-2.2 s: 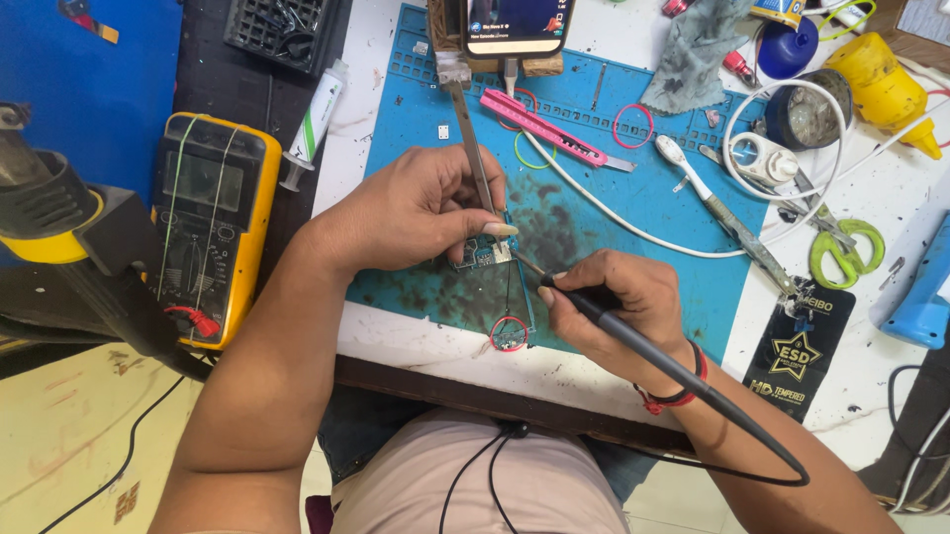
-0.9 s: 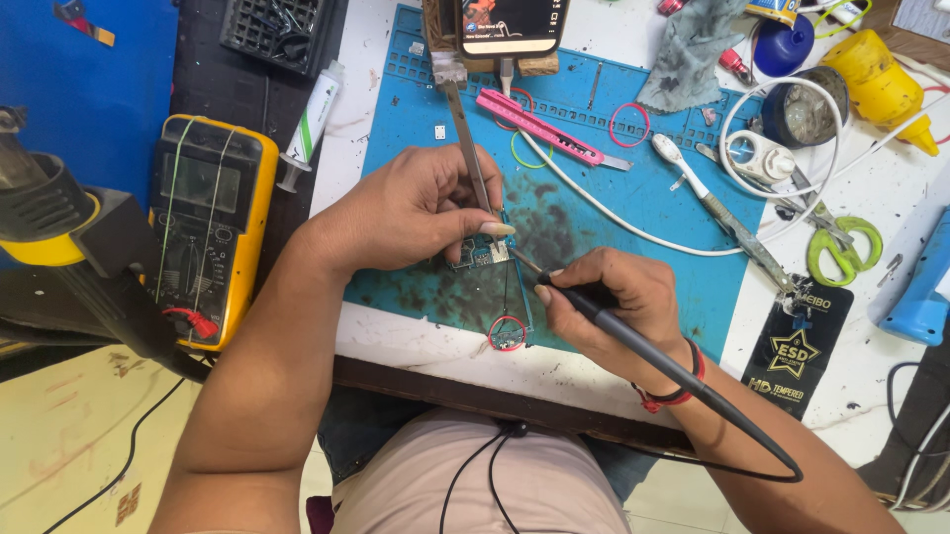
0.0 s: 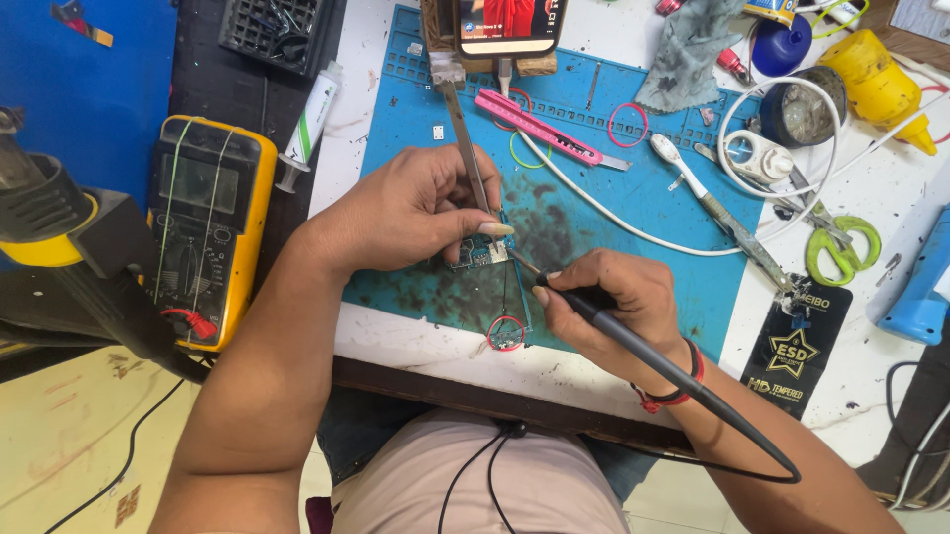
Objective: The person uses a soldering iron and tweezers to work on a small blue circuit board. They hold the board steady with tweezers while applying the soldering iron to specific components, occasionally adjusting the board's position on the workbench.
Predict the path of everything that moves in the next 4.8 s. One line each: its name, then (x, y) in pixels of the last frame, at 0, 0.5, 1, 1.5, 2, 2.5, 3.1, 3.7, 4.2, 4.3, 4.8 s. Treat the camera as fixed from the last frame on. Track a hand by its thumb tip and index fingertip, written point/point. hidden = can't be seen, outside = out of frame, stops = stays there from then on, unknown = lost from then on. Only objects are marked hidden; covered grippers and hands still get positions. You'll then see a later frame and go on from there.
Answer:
black soldering iron: (628, 337) (628, 337) (629, 336) (632, 345) (659, 328) (688, 285) (665, 284) (669, 308) stops
metal tweezers: (469, 154) (468, 155) (458, 147) (442, 143) (415, 136) stops
left hand: (496, 227)/(491, 209) (497, 225)/(490, 208) (497, 220)/(494, 192) (426, 182)/(402, 149) (476, 281)/(493, 241) (474, 237)/(480, 189) (478, 235)/(477, 178) (483, 239)/(475, 181) (478, 241)/(483, 188) (478, 245)/(484, 200) (474, 247)/(489, 205)
right hand: (543, 294)/(559, 284) (542, 295)/(559, 286) (544, 289)/(566, 281) (547, 295)/(567, 290) (584, 276)/(601, 271) (592, 250)/(604, 248) (562, 257)/(579, 253) (556, 265)/(576, 262) stops

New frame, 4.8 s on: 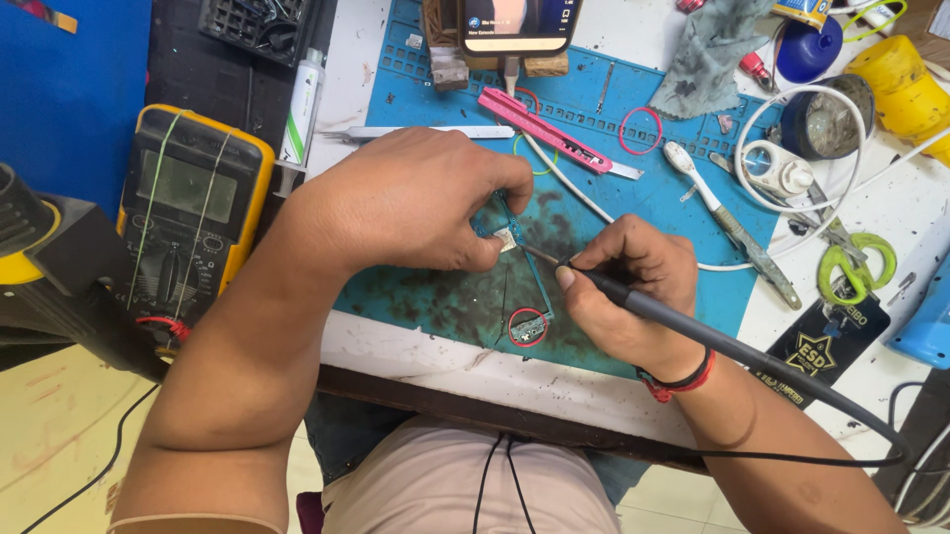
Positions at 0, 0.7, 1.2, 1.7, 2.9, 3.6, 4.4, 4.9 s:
left hand: (484, 253)/(501, 208) (487, 255)/(506, 209) (487, 256)/(505, 211) (487, 256)/(505, 211) (485, 255)/(505, 209) (487, 256)/(506, 208) (479, 260)/(483, 201) (474, 263)/(494, 215)

